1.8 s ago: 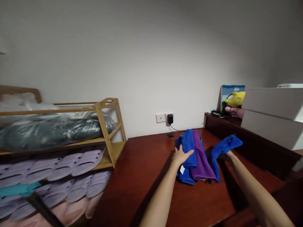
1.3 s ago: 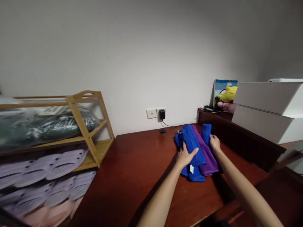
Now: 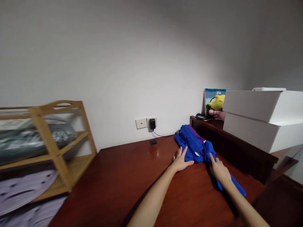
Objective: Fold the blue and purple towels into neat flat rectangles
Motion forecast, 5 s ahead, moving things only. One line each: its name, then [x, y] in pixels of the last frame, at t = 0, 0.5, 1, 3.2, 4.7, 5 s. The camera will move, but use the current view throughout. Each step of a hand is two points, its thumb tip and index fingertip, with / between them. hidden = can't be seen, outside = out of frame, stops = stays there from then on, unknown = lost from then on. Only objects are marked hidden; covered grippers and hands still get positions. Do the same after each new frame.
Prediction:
blue towel: [216, 167] [193, 166] [196, 166] outside outside outside
left hand: [194, 164]/[186, 147] [156, 207]/[152, 184] [158, 207]/[153, 185] [135, 190]/[138, 189] outside/[105, 223] outside
right hand: [212, 166]/[210, 155] [189, 166]/[182, 155] [193, 162]/[187, 155] [138, 190]/[137, 194] [182, 187]/[180, 178] [187, 183]/[186, 177]

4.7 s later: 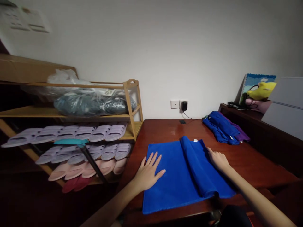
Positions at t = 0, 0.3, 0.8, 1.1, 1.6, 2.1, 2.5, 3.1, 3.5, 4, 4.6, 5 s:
blue towel: [185, 175] [185, 173] [183, 173] [182, 173] [183, 173] [184, 167] [184, 163] [182, 171] [185, 171] [185, 172] [184, 164] [186, 168]
left hand: [165, 170]/[162, 156] [157, 171]/[157, 156] [156, 157]/[152, 147] unknown
right hand: [209, 153]/[207, 148] [213, 152]/[212, 148] [204, 152]/[204, 144] [209, 152]/[208, 143] [215, 151]/[214, 143] [212, 136]/[212, 134] [218, 136]/[217, 135] [219, 154]/[218, 146] [230, 155]/[228, 148] [217, 151]/[216, 144] [217, 140]/[217, 137] [219, 146]/[219, 140]

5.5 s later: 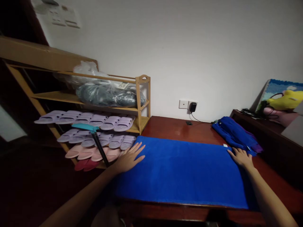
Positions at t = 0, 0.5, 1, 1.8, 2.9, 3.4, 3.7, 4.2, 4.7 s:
blue towel: [185, 170] [181, 171] [184, 171] [184, 171] [189, 172] [187, 170] [187, 170] [189, 171] [191, 174]
left hand: [144, 157]/[145, 146] [144, 168]/[148, 153] [146, 182]/[153, 163] [143, 180]/[149, 162] [180, 136]/[179, 137] [192, 145]/[188, 144] [191, 142]/[189, 142] [191, 139]/[192, 138] [190, 139]/[194, 139]
right hand: [228, 150]/[231, 147] [222, 156]/[225, 149] [210, 187]/[204, 168] [230, 180]/[228, 166] [207, 217]/[195, 223] [198, 198]/[190, 210] [197, 199]/[189, 212] [200, 204]/[197, 215] [206, 211]/[216, 205]

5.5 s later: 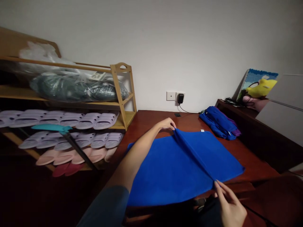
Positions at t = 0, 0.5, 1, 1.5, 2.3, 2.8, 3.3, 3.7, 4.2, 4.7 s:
blue towel: [182, 164] [176, 161] [170, 161] [170, 159] [181, 120] [177, 153] [168, 163] stops
left hand: [175, 130]/[176, 129] [164, 131]/[164, 131] [152, 130]/[151, 128] [145, 120]/[144, 119] [129, 86]/[129, 89] [112, 88]/[115, 93] [140, 117]/[141, 119] [145, 126]/[146, 128] [161, 130]/[161, 121] [160, 134]/[158, 128]
right hand: [216, 185]/[219, 182] [214, 156]/[214, 158] [206, 140]/[206, 142] [207, 127]/[208, 130] [248, 96]/[246, 96] [256, 111]/[254, 106] [201, 123]/[201, 125] [188, 128]/[188, 130] [171, 129]/[170, 123] unknown

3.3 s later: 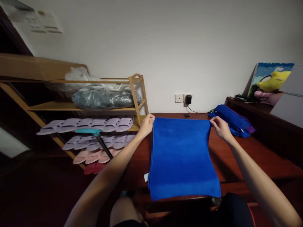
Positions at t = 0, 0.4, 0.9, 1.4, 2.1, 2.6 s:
left hand: [154, 118]/[155, 120] [158, 127]/[159, 128] [173, 130]/[172, 121] [172, 133]/[170, 128] [169, 133]/[166, 128] [170, 139]/[168, 132]
right hand: [210, 121]/[211, 122] [198, 127]/[198, 129] [181, 128]/[181, 122] unknown

